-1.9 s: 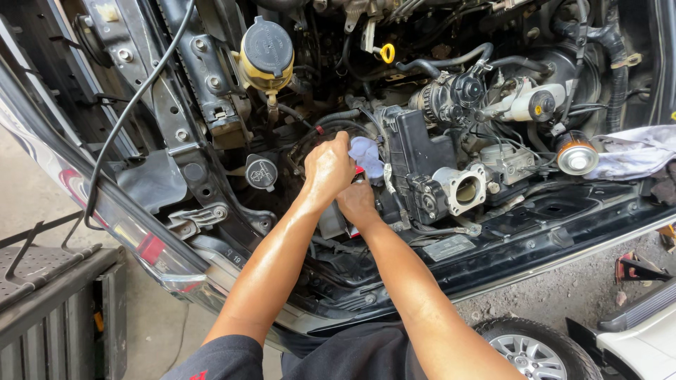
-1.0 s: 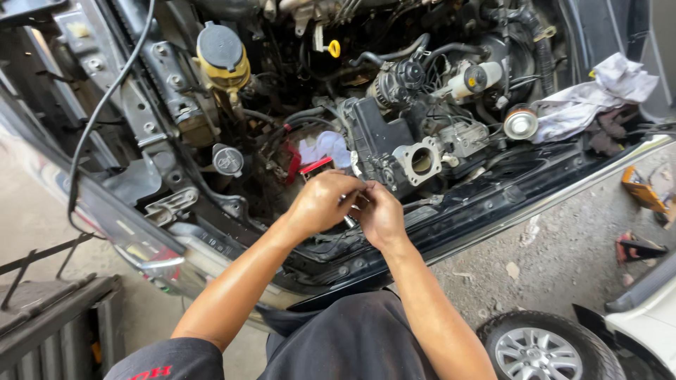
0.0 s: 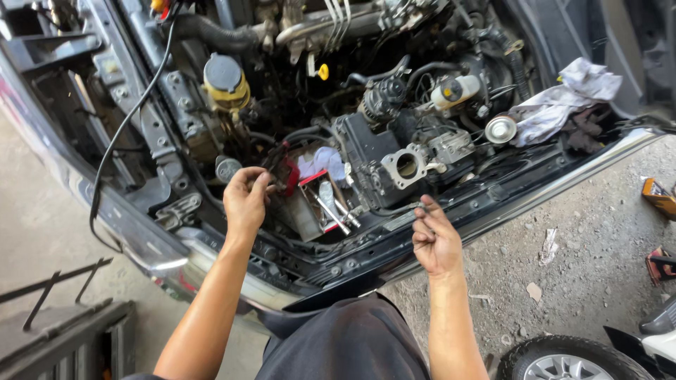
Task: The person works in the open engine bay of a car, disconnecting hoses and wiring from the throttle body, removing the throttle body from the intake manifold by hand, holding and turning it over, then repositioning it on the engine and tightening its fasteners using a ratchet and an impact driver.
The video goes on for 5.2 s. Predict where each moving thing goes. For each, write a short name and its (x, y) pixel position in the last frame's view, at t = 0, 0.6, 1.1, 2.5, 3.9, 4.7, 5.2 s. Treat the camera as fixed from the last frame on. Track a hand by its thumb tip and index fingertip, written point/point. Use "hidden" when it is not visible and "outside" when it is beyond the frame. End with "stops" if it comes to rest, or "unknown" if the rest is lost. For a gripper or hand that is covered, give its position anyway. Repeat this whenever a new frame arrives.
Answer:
silver metal throttle body: (399, 170) (399, 170) (399, 170) (414, 170) (351, 205) (356, 214) (384, 229)
handful of small metal bolts and nuts: (423, 207) (378, 227) hidden hidden (420, 217) hidden hidden
left hand: (268, 177)/(264, 170) (353, 210)/(372, 222) (297, 201)/(291, 177) (409, 205)/(374, 170) (334, 188)/(369, 191) (359, 215)/(369, 238) (336, 216)/(374, 250)
right hand: (429, 212)/(423, 198) (365, 223)/(359, 207) (408, 210)/(396, 220) (456, 128)/(442, 129) (414, 230)/(397, 190) (392, 258)/(379, 188) (381, 258)/(383, 215)

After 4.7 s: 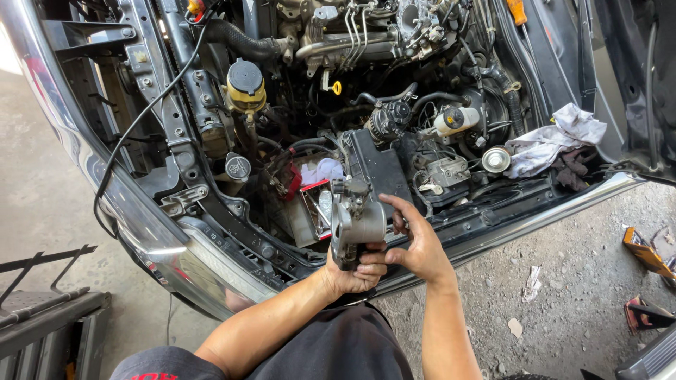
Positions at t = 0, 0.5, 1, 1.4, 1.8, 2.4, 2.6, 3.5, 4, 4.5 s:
silver metal throttle body: (357, 221) (381, 239) (404, 280) (380, 241) (373, 219) (404, 220) (403, 218) (357, 194) (330, 170) (380, 51)
left hand: (358, 224)/(366, 246) (337, 221)/(369, 258) (374, 320)/(386, 265) (365, 283)/(363, 250) (372, 254)/(377, 234) (370, 255)/(380, 228) (361, 249)/(371, 211) (356, 206)/(352, 185) (324, 162)/(341, 161) (378, 48)/(371, 52)
right hand: (390, 263)/(381, 198) (375, 267)/(381, 226) (404, 246)/(419, 234) (428, 224)/(430, 209) (365, 271)/(391, 242) (372, 272)/(411, 254) (377, 262)/(413, 249) (366, 261)/(370, 246) (415, 233)/(421, 238) (437, 222)/(442, 224)

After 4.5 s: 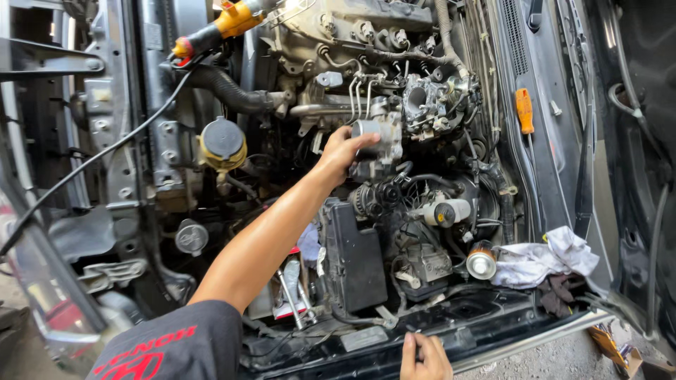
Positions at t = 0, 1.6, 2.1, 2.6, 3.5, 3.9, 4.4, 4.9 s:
silver metal throttle body: (378, 140) (405, 105) (409, 103) stops
left hand: (376, 136)/(368, 133) (402, 95)/(393, 98) (409, 95)/(391, 98) (411, 96)/(389, 100) (314, 179)/(310, 176) (325, 177)/(327, 202) (293, 134)/(312, 148) (307, 145)/(312, 168)

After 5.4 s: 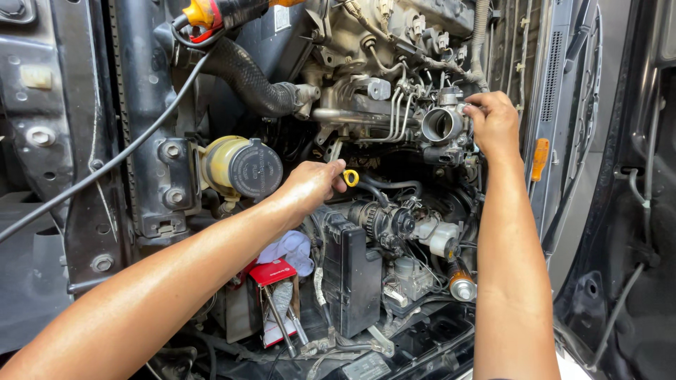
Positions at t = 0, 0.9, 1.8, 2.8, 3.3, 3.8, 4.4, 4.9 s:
left hand: (342, 162)/(341, 191) (336, 159)/(335, 187) (338, 156)/(337, 187) (338, 155)/(337, 184) (337, 155)/(337, 185) (338, 154)/(337, 184) (336, 154)/(337, 183) (329, 140)/(343, 176)
right hand: (470, 107)/(472, 100) (462, 112)/(459, 103) (462, 114)/(461, 104) (464, 113)/(466, 106) (463, 112)/(460, 103) (464, 113)/(471, 111) (481, 116)/(468, 110) (370, 171)/(366, 157)

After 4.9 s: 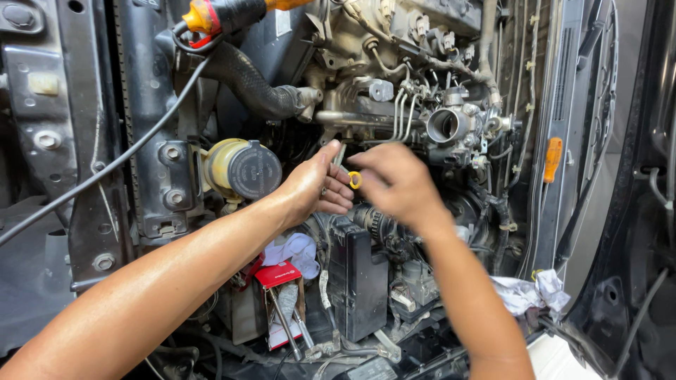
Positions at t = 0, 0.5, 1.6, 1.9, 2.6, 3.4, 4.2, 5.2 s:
left hand: (331, 143)/(346, 179) (343, 153)/(345, 188) (344, 148)/(346, 181) (345, 147)/(346, 179) (346, 145)/(346, 177) (340, 144)/(343, 174) (336, 142)/(341, 173) (338, 154)/(338, 182)
right hand: (371, 173)/(368, 159) (453, 160)/(455, 144) (468, 145)/(471, 135) (467, 145)/(474, 137) (465, 140)/(478, 141) (464, 138)/(472, 139) (485, 151)/(474, 143) (565, 154)/(575, 148)

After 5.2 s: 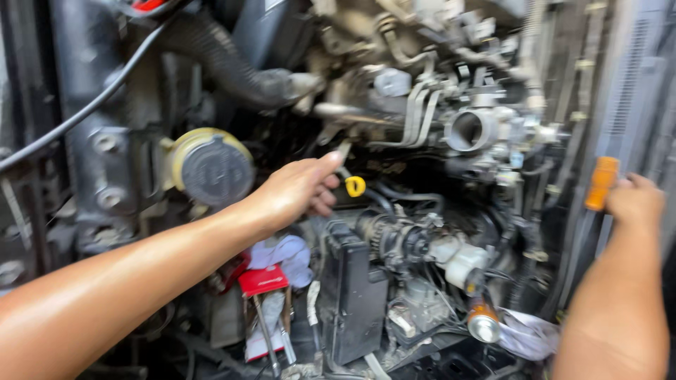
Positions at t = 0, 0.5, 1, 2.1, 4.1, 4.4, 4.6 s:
left hand: (333, 155)/(333, 186) (342, 152)/(334, 184) (354, 191)/(355, 191) (339, 171)/(344, 176) (341, 147)/(347, 152) (332, 155)/(336, 157) (329, 156)/(333, 159)

